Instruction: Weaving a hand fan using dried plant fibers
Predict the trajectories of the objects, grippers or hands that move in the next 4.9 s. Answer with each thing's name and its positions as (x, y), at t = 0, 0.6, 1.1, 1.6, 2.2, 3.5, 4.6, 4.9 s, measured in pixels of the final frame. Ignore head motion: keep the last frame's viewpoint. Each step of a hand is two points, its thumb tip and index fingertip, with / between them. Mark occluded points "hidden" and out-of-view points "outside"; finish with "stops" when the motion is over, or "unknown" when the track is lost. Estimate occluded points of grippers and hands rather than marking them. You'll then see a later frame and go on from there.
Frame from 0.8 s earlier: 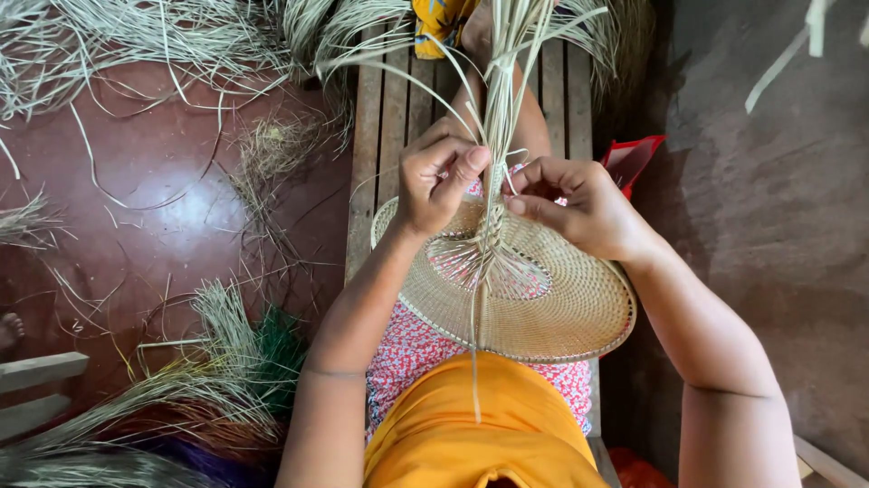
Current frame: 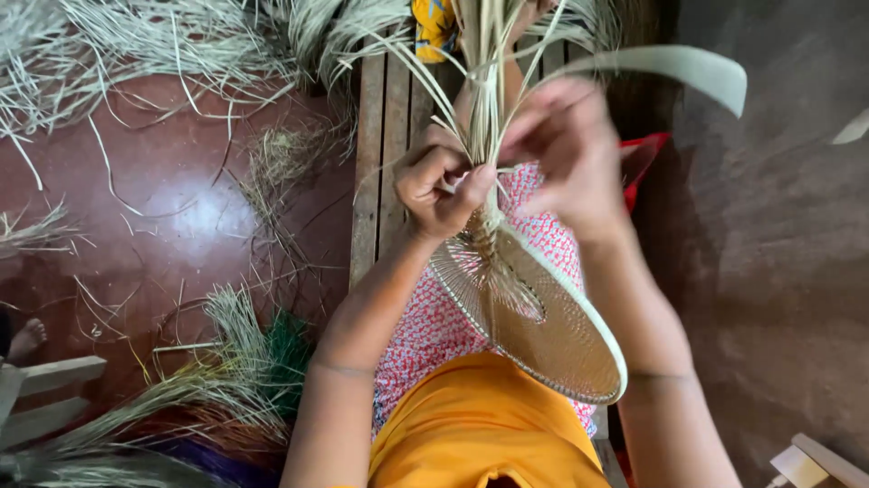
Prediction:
woven straw hand fan: (500, 271) (473, 226) (468, 209) (475, 209) (463, 215) (456, 218) (448, 215) (433, 222)
left hand: (492, 165)/(470, 177) (455, 137)/(448, 138) (465, 126)/(458, 132) (472, 139)/(471, 129) (460, 137)/(449, 142) (439, 137)/(430, 148) (421, 135)/(411, 141) (406, 139)/(392, 137)
right hand: (500, 157)/(530, 102) (453, 145)/(468, 143) (490, 116)/(491, 108) (476, 102)/(489, 111) (476, 194)/(481, 189) (445, 155)/(453, 119) (445, 109)/(450, 95) (398, 191)/(440, 164)

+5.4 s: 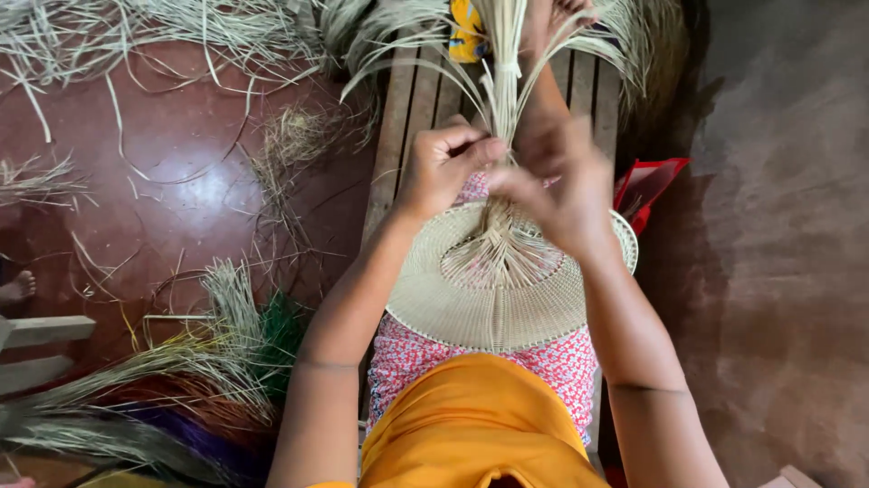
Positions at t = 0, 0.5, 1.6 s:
woven straw hand fan: (498, 244) (502, 241) (520, 264)
left hand: (500, 145)/(487, 163) (505, 140)/(503, 153) (537, 171)/(499, 187)
right hand: (485, 174)/(525, 82) (533, 123)/(548, 139) (481, 232)/(477, 184)

